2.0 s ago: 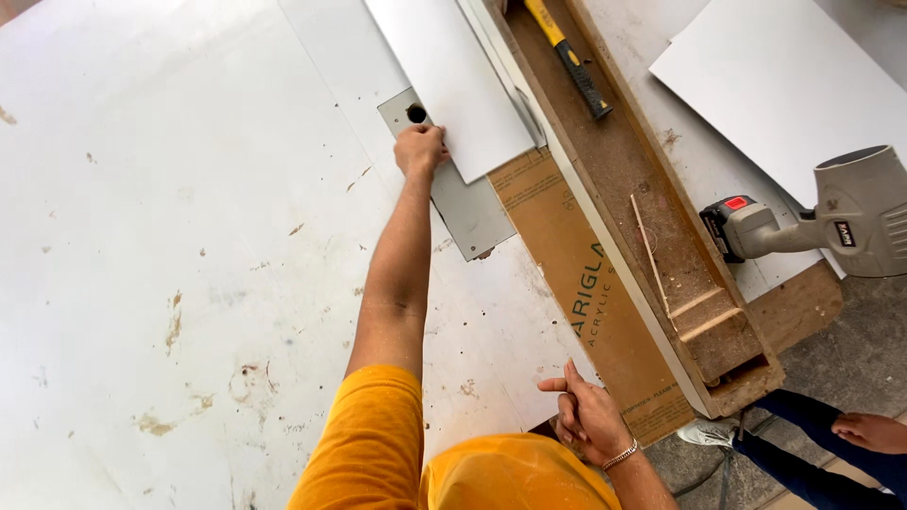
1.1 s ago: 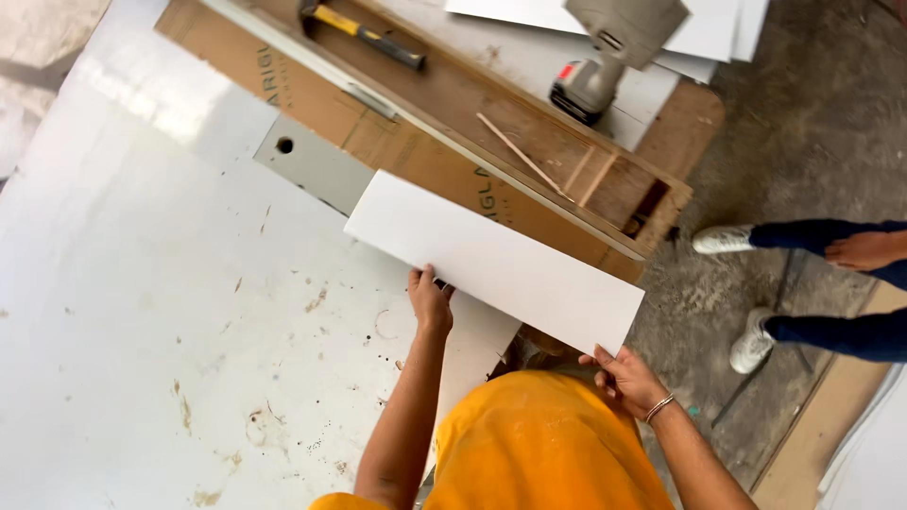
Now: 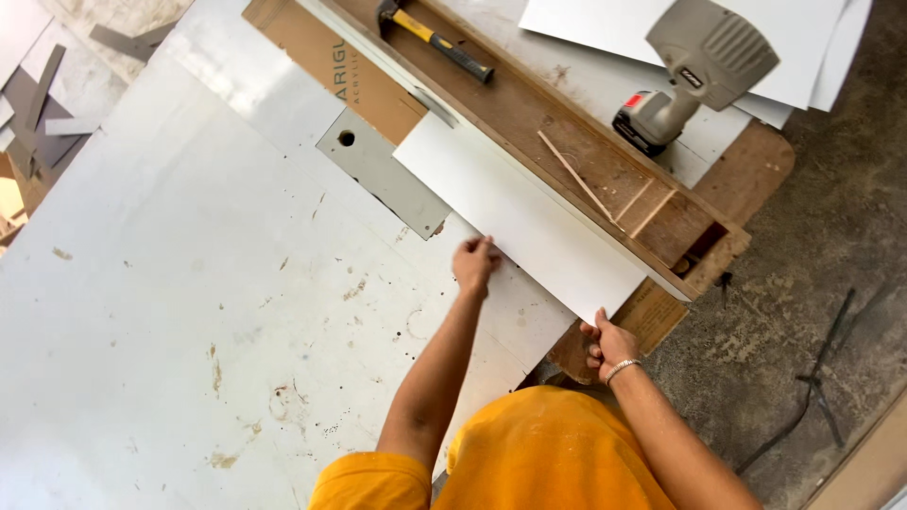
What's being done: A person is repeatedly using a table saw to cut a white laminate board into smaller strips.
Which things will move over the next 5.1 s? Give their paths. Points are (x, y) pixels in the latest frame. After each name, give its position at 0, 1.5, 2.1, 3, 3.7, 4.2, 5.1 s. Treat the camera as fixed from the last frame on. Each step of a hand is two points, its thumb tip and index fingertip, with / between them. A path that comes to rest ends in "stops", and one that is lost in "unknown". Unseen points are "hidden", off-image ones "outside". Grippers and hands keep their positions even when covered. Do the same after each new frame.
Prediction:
white laminate board: (519, 217) (420, 193) (582, 288) (522, 212) (385, 106) (328, 56) (569, 283)
left hand: (491, 239)/(482, 239) (475, 254)/(474, 258) (539, 280)/(540, 280) (477, 206)/(483, 223) (425, 175)/(431, 184) (356, 119)/(362, 124) (517, 260)/(513, 261)
right hand: (602, 308)/(587, 325) (538, 288)/(536, 300) (664, 398)/(665, 402) (611, 302)/(596, 319) (486, 224)/(474, 252) (519, 268)/(507, 290) (654, 382)/(658, 393)

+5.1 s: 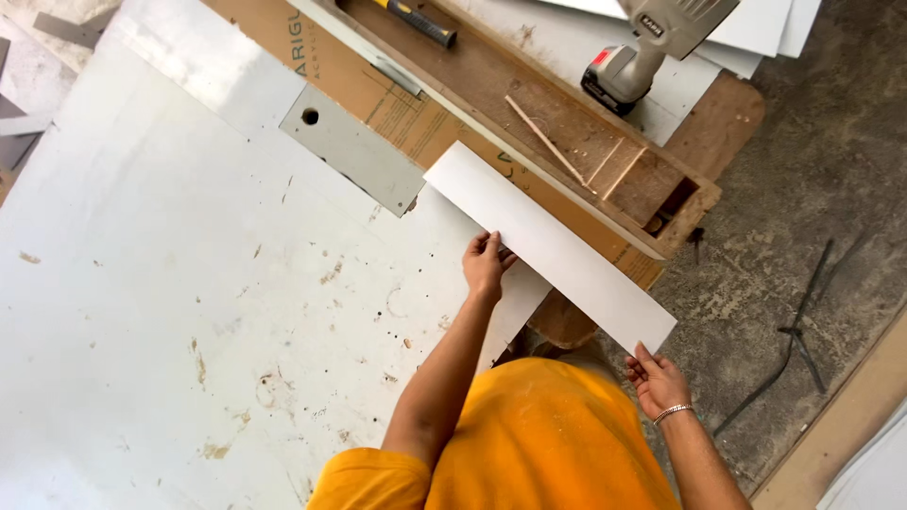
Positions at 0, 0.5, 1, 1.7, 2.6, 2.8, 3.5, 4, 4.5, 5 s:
white laminate board: (548, 249) (559, 215) (452, 144) (333, 57) (491, 216) (541, 241) (588, 237) (491, 166) (399, 106) (318, 41)
left hand: (495, 230)/(492, 232) (502, 206)/(496, 210) (488, 205)/(487, 212) (368, 116)/(376, 123) (468, 217)/(461, 224) (485, 225)/(483, 227) (533, 218)/(529, 224) (497, 196)/(495, 203) (467, 178)/(468, 182) (368, 103)/(372, 108)
right hand: (636, 341)/(640, 352) (653, 311)/(646, 326) (541, 230)/(538, 249) (468, 219)/(465, 247) (583, 302)/(577, 308) (633, 345)/(627, 349) (684, 323)/(675, 330) (588, 249)/(576, 257) (491, 183)/(475, 199) (484, 220)/(483, 239)

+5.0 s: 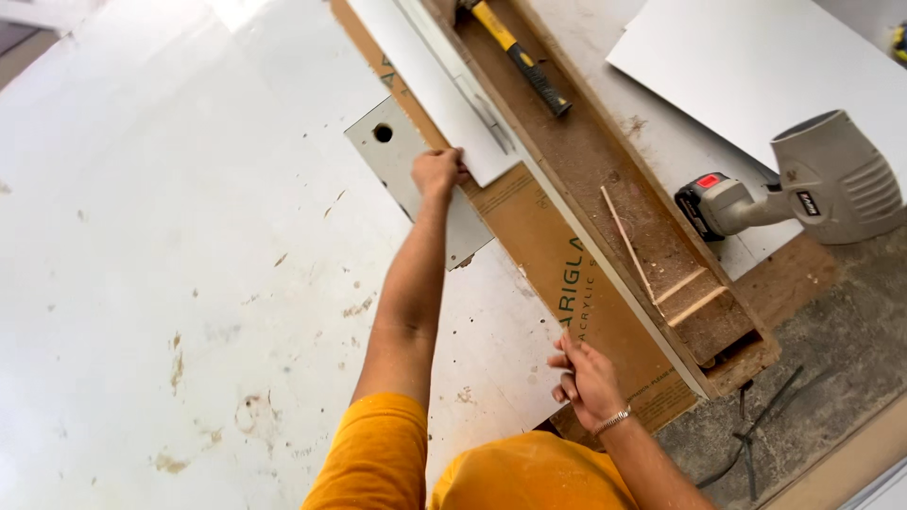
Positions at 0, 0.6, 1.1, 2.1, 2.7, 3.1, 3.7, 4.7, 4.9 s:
white laminate board: (429, 71) (527, 263) (632, 369) (582, 261) (499, 165) (467, 120) (424, 99) (653, 344) (646, 327)
left hand: (460, 150)/(461, 156) (576, 342)/(567, 343) (588, 321)/(584, 322) (594, 309)/(583, 308) (543, 243)/(539, 244) (490, 177)/(494, 183) (454, 151)/(456, 158) (626, 319)/(614, 319) (619, 307)/(613, 310)
right hand: (566, 332)/(557, 348) (605, 367)/(590, 372) (694, 495)/(687, 496) (655, 371)/(644, 375) (567, 258)/(547, 266) (554, 287)/(542, 303) (589, 332)/(581, 346) (721, 448)/(710, 455) (717, 435)/(702, 440)

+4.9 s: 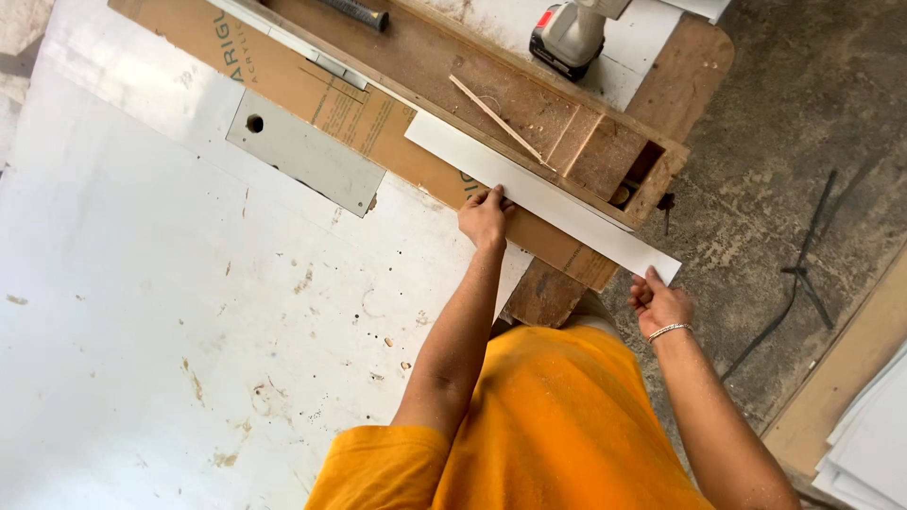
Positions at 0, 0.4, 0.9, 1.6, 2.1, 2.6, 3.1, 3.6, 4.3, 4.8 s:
white laminate board: (541, 197) (497, 168) (416, 128) (332, 86) (268, 41) (308, 123) (492, 240) (606, 284) (553, 201) (509, 167)
left hand: (500, 189)/(499, 194) (456, 165)/(453, 166) (452, 169)/(450, 169) (401, 144)/(408, 149) (335, 100)/(342, 105) (383, 172)/(395, 178) (453, 217)/(450, 215) (610, 284)/(628, 259) (557, 230)/(533, 197) (522, 190)/(488, 160)
right hand: (653, 270)/(643, 281) (608, 239)/(603, 249) (526, 195)/(521, 200) (446, 167)/(442, 192) (518, 227)/(516, 247) (504, 230)/(505, 241) (618, 315)/(607, 320) (785, 334)/(845, 286) (670, 269)/(660, 274) (627, 235)/(619, 248)

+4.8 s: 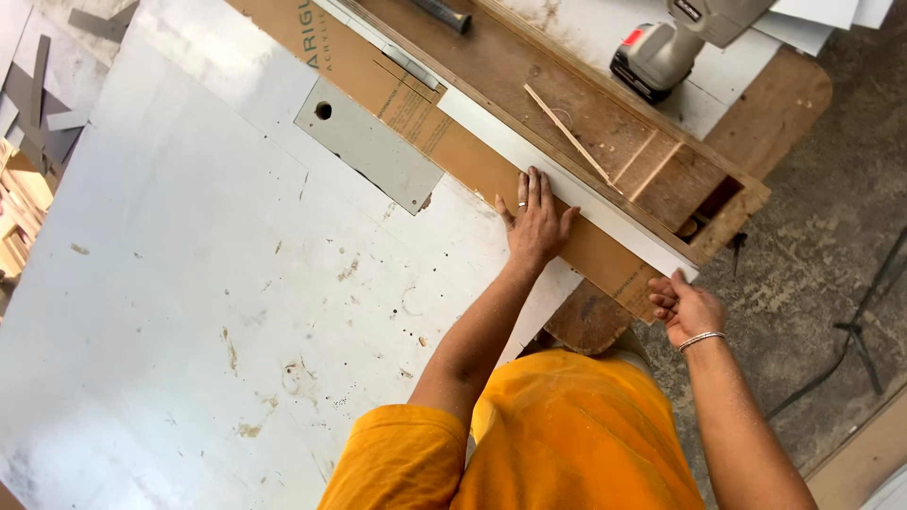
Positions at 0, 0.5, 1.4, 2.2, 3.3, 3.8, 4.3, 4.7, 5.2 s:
white laminate board: (564, 184) (493, 138) (429, 96) (404, 75) (366, 52) (348, 42) (336, 34) (304, 70) (374, 164)
left hand: (576, 209)/(544, 175) (510, 162)/(483, 140) (483, 145)/(469, 134) (454, 125)/(447, 123) (435, 111)/(434, 113) (408, 97)/(408, 103) (327, 24)/(305, 55) (308, 75)/(301, 62) (426, 251)/(417, 250)
right hand: (678, 269)/(668, 281) (609, 218)/(594, 228) (533, 170)/(536, 171) (492, 137)/(496, 139) (478, 139)/(473, 137) (553, 207)/(548, 210) (594, 235)/(588, 234) (574, 232)/(567, 229) (508, 267)/(514, 263)

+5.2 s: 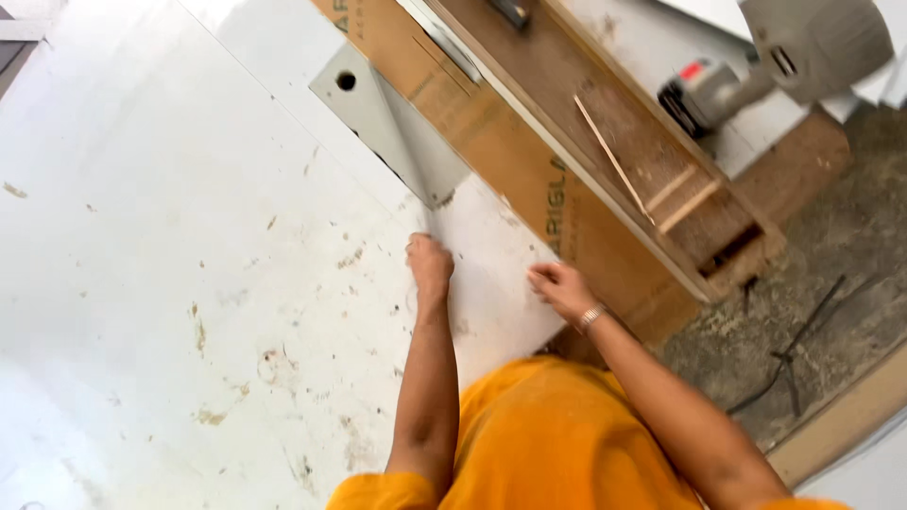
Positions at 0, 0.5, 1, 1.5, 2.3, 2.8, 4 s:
white laminate board: (393, 142) (578, 271) (654, 252) (636, 233) (600, 197) (574, 172) (572, 167)
left hand: (435, 243)/(425, 240) (578, 257)/(578, 259) (640, 252)/(617, 216) (638, 237)/(604, 192) (610, 205)/(573, 171) (587, 178)/(550, 147) (575, 164)/(542, 133)
right hand: (530, 274)/(533, 270) (669, 386)/(662, 382) (743, 340)/(743, 341) (721, 320)/(726, 323) (698, 302)/(703, 303) (674, 279)/(687, 292) (668, 268)/(686, 288)

